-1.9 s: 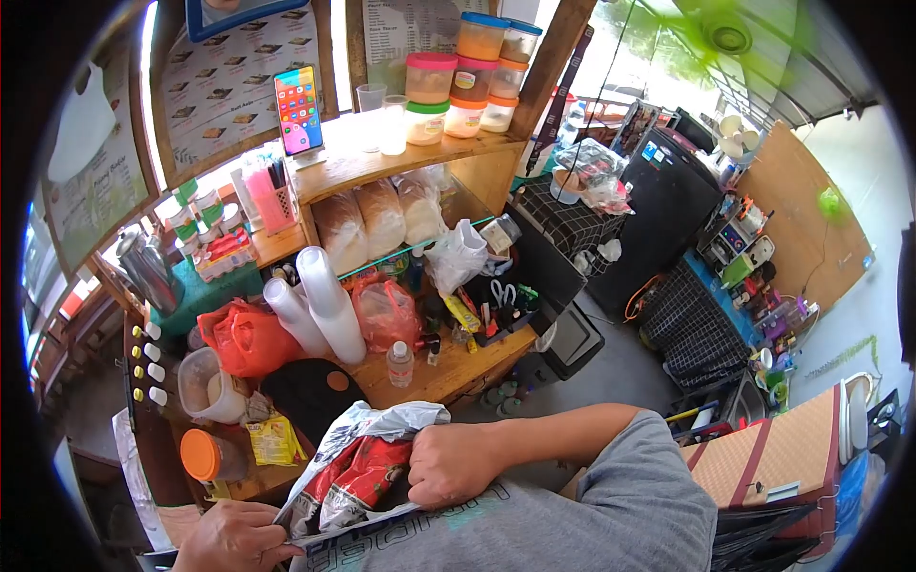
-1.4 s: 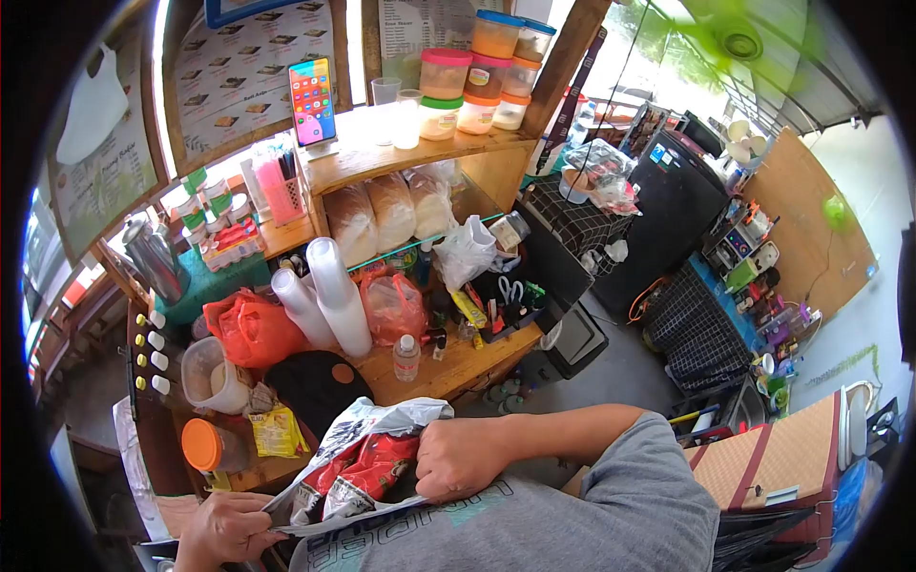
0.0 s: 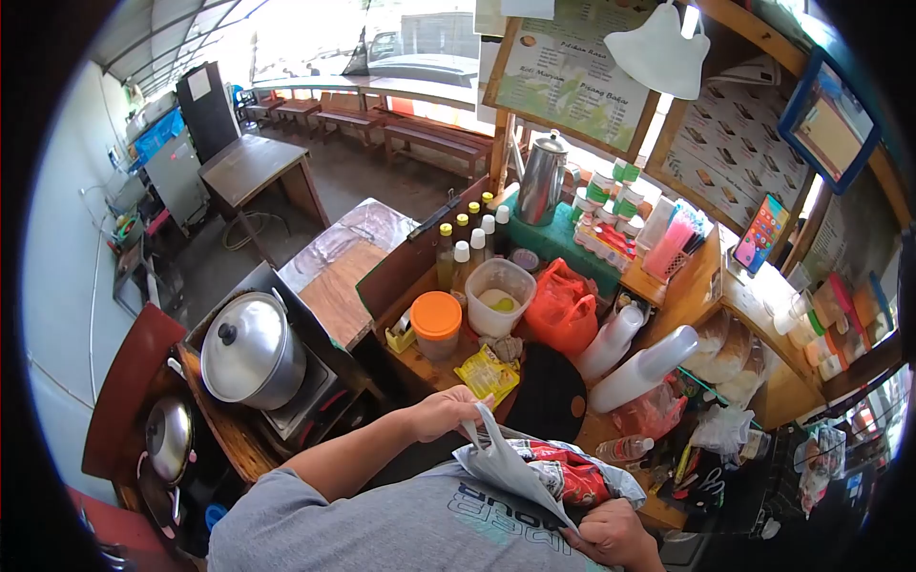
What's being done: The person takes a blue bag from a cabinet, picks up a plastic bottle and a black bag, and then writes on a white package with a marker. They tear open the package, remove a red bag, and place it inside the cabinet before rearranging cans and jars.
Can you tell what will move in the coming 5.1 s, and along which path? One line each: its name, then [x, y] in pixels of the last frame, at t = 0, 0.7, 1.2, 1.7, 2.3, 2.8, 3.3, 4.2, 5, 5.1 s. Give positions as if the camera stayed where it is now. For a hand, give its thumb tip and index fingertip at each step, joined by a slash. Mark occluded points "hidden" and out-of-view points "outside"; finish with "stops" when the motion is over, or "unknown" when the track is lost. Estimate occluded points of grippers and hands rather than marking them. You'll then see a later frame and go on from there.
gray plastic mailer bag: [518, 475] [565, 450] [552, 436] [573, 431] [566, 449] [554, 446] [560, 443] [551, 424] stops
left hand: [492, 402]/[483, 433] [525, 405]/[544, 396] [543, 389]/[548, 388] [566, 372]/[561, 371] [602, 399]/[591, 399] [578, 399]/[568, 398] [582, 426]/[576, 404] [567, 403]/[559, 395] [559, 412]/[568, 403] [563, 408]/[570, 399]
right hand: [568, 537]/[600, 538] [669, 421]/[672, 417] [589, 386]/[578, 392] [598, 375]/[569, 381] [602, 410]/[583, 411] [585, 416]/[571, 408] [595, 414]/[578, 406] [576, 397]/[570, 397] [567, 400]/[566, 399] [568, 398]/[568, 398]

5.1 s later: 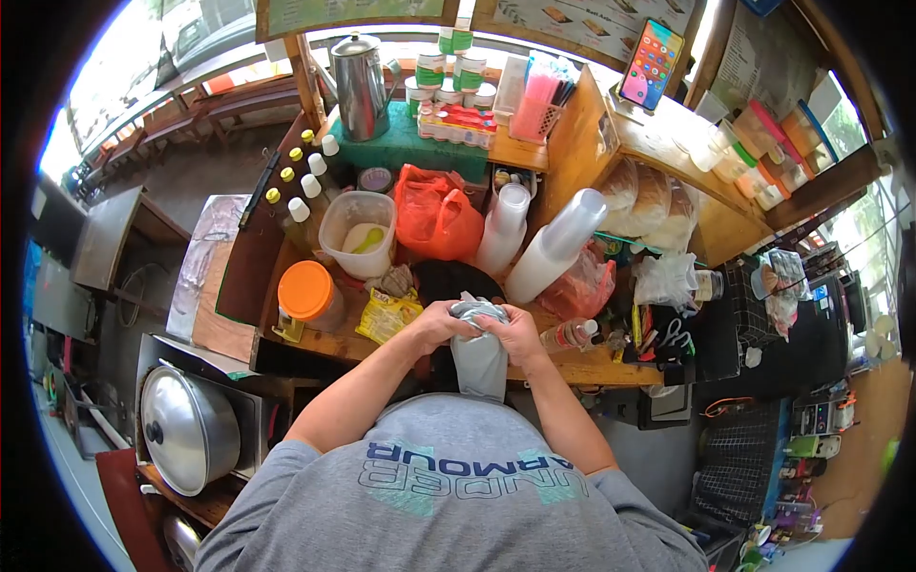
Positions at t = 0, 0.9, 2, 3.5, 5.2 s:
gray plastic mailer bag: [479, 353] [483, 347] [507, 376] [518, 417] [430, 445]
red and white package: hidden [486, 315] [476, 345] [396, 321] [377, 553]
left hand: [477, 332]/[481, 316] [470, 318]/[472, 308] [466, 326]/[452, 328] [362, 351]/[371, 326] outside/[385, 567]
right hand: [478, 318]/[479, 317] [477, 360]/[497, 346] [499, 408]/[498, 397] [533, 424]/[535, 426] [407, 426]/[403, 429]

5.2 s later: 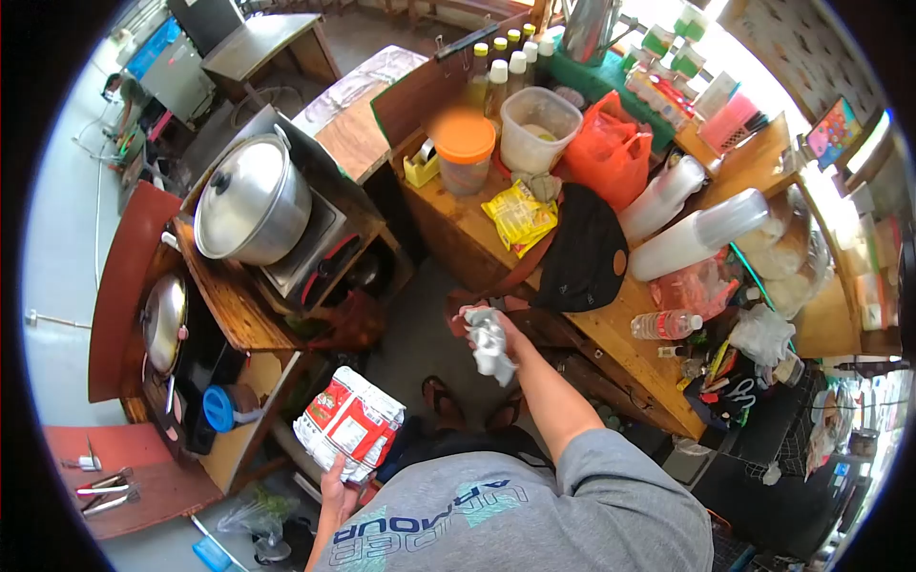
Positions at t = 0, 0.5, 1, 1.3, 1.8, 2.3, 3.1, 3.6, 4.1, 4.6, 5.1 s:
gray plastic mailer bag: [488, 345] [590, 227] [575, 381] [562, 378] hidden hidden [496, 404] [507, 326] [552, 251] [533, 317] [560, 480]
red and white package: [349, 423] [332, 410] [344, 422] [346, 424] [364, 410] [413, 406] [453, 355] [482, 292] [503, 271] [526, 250] hidden
large wooden cabinet door: [465, 265] [465, 265] [465, 265] [477, 304] [426, 319] [358, 337] [358, 337] [354, 310] [366, 303] [353, 297] [387, 286]
left hand: [337, 455]/[344, 443] [324, 439]/[335, 426] [338, 448]/[347, 435] [344, 450]/[349, 434] [366, 436]/[368, 418] [398, 429]/[410, 410] [340, 329]/[325, 319] [344, 323]/[330, 322] [344, 323]/[331, 323] [344, 322]/[330, 324] [370, 345]/[357, 336]
right hand: [481, 312]/[473, 313] [616, 208]/[602, 205] [579, 343]/[586, 337] [564, 348]/[572, 340] [480, 406]/[490, 395] [471, 350]/[440, 367] [480, 360]/[483, 360] [504, 285]/[503, 288] [565, 239]/[557, 229] [555, 296]/[543, 295] [573, 463]/[574, 474]

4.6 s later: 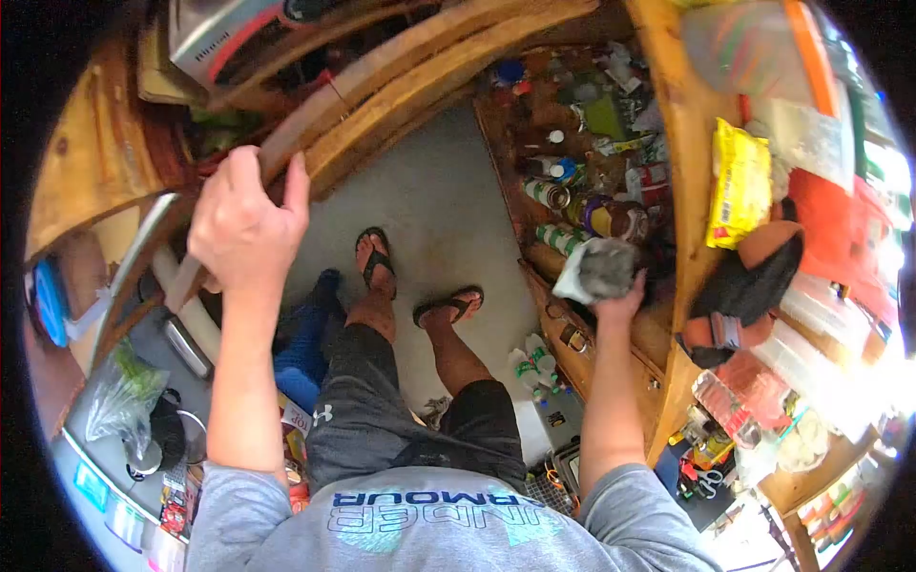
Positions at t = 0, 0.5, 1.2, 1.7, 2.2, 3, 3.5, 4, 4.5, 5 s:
gray plastic mailer bag: [597, 270] [525, 487] [540, 502] [603, 479] hidden hidden hidden hidden hidden hidden
large wooden cabinet door: [365, 107] [506, 134] [566, 265] [520, 202] [541, 253] [637, 262] [610, 210] [610, 210] [610, 210] hidden
left hand: [293, 156]/[253, 156] [346, 256]/[317, 220] [553, 312]/[530, 281] [525, 231]/[521, 207] [574, 302]/[550, 277] [631, 429]/[644, 377] [345, 408]/[327, 368] [337, 407]/[323, 373] [686, 381]/[679, 326] [899, 266]/[897, 231]
right hand: [647, 273]/[626, 252] [551, 479]/[539, 482] [535, 511]/[535, 504] [596, 487]/[599, 486] [568, 460]/[567, 458] [567, 474]/[563, 467] [688, 374]/[679, 364] [618, 434]/[613, 426] [671, 471]/[668, 449] [749, 415]/[747, 389]

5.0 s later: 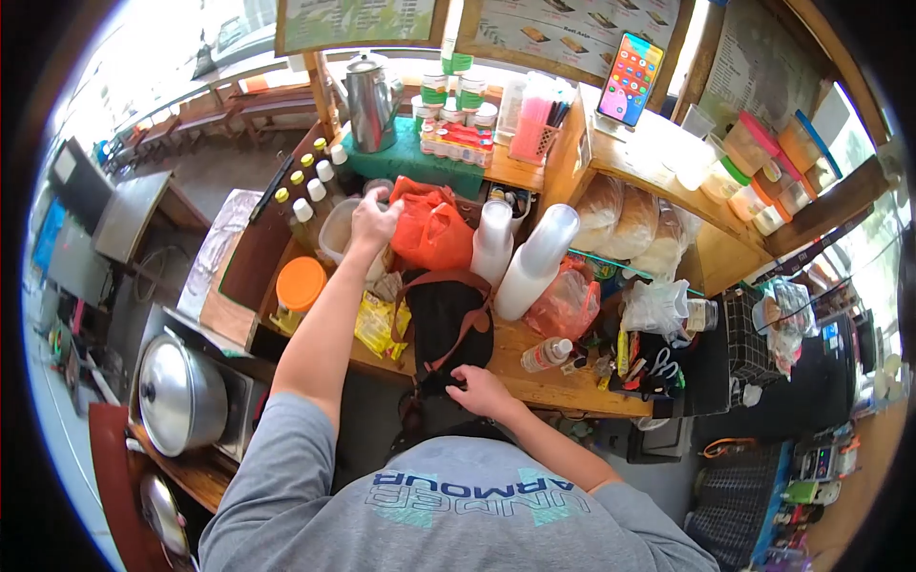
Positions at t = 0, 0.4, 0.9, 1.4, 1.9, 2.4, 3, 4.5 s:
large wooden cabinet door: hidden hidden hidden hidden hidden hidden [391, 377] [317, 412]
filled red-orange plastic bag: [431, 229] [437, 228] [436, 218] [440, 209] [437, 211] [374, 255] [328, 509] [313, 563]
left hand: [400, 201]/[385, 194] [433, 207]/[428, 217] [423, 162]/[428, 166] [416, 146]/[420, 149] [396, 139]/[400, 137] [280, 203]/[292, 198] [289, 522]/[294, 521] outside
right hand: [452, 389]/[458, 374] [461, 397]/[471, 389] [442, 396]/[455, 390] [462, 401]/[474, 390] [496, 413]/[503, 404] [468, 397]/[466, 398] [440, 363]/[438, 364] [348, 555]/[326, 525]

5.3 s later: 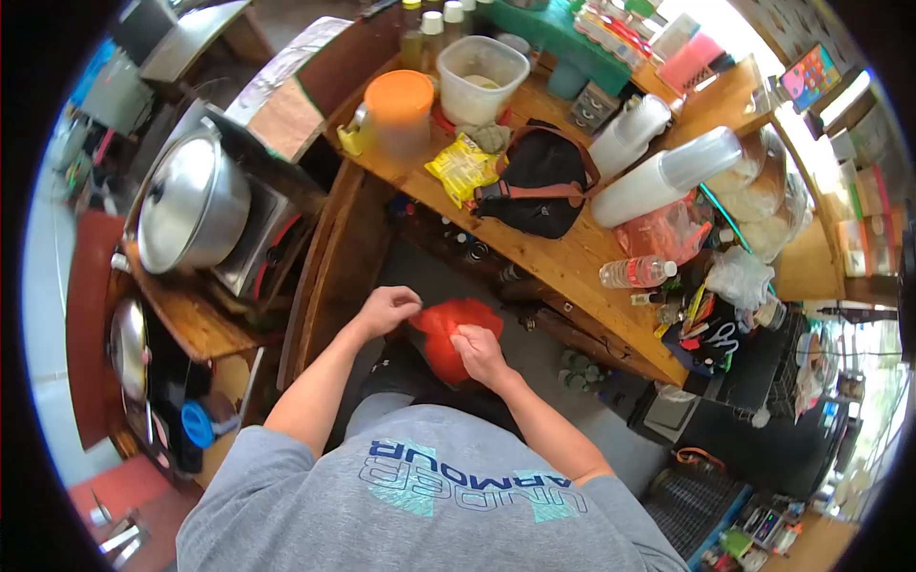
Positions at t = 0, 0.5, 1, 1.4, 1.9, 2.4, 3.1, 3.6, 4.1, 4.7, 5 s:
filled red-orange plastic bag: [458, 336] [477, 323] [469, 304] [462, 299] [462, 309] [462, 306] [463, 304] [448, 294] [450, 297] [438, 262] [444, 244]
dark bottle with white cap: hidden hidden [448, 226] [430, 198] stops
dark bottle with white cap: hidden [459, 243] [459, 243] [459, 243] [461, 244] [441, 221] [422, 201] stops
small jar with blue lid: hidden hidden [471, 234] [471, 234] [471, 234] [471, 234] [471, 234] [472, 237] [455, 234] [426, 229] [421, 230]
left hand: [415, 311]/[415, 310] [408, 251]/[399, 241] [447, 224]/[448, 213] [428, 186]/[426, 178] [458, 239]/[463, 227] [442, 217]/[444, 213] [442, 218]/[448, 206] [464, 239]/[475, 229] [447, 239]/[449, 225] [418, 230]/[422, 217] [418, 225]/[419, 213]
right hand: [453, 343]/[459, 350] [472, 329]/[471, 327] [463, 307]/[467, 309] [459, 313]/[461, 314] [456, 316]/[462, 318] [457, 317]/[462, 318] [453, 315]/[458, 316] [445, 311]/[450, 310] [441, 304]/[448, 303] [432, 248]/[438, 249] [444, 218]/[448, 222]

